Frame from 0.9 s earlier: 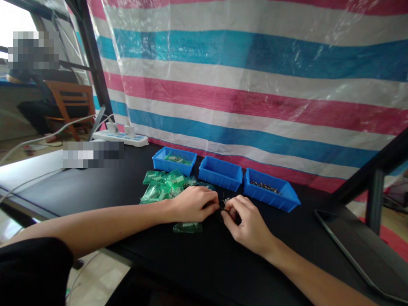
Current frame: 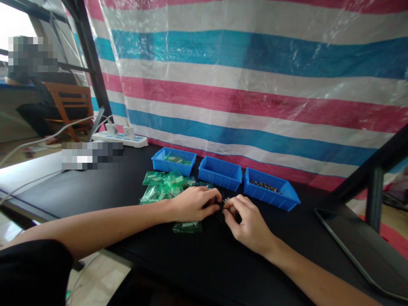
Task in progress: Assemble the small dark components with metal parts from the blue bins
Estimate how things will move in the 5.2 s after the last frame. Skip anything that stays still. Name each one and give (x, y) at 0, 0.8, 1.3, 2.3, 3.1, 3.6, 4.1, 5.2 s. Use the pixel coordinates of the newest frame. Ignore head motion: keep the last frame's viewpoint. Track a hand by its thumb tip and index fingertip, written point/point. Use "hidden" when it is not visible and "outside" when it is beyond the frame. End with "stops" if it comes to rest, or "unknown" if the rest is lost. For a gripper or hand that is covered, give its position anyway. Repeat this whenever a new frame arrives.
right hand: (226, 210)/(225, 213) (226, 207)/(225, 204) (226, 207)/(226, 207) (227, 204)/(225, 205) (226, 205)/(225, 207) (226, 207)/(225, 204) (225, 206)/(225, 210) (226, 209)/(224, 206)

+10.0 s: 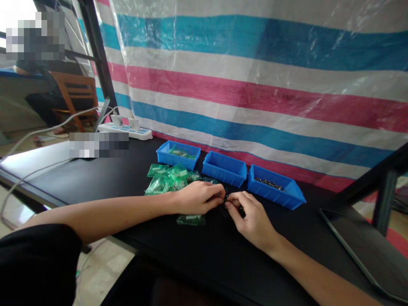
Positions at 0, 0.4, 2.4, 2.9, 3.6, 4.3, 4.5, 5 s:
small dark component: (226, 199) (226, 199) hidden hidden hidden (227, 189) (227, 192) (226, 188)
left hand: (221, 200)/(222, 200) (221, 201)/(223, 201) (224, 194)/(225, 194) (223, 194)/(224, 192) (219, 192)/(222, 194) (223, 187)/(224, 187) (225, 191)/(224, 194) (224, 189)/(226, 187)

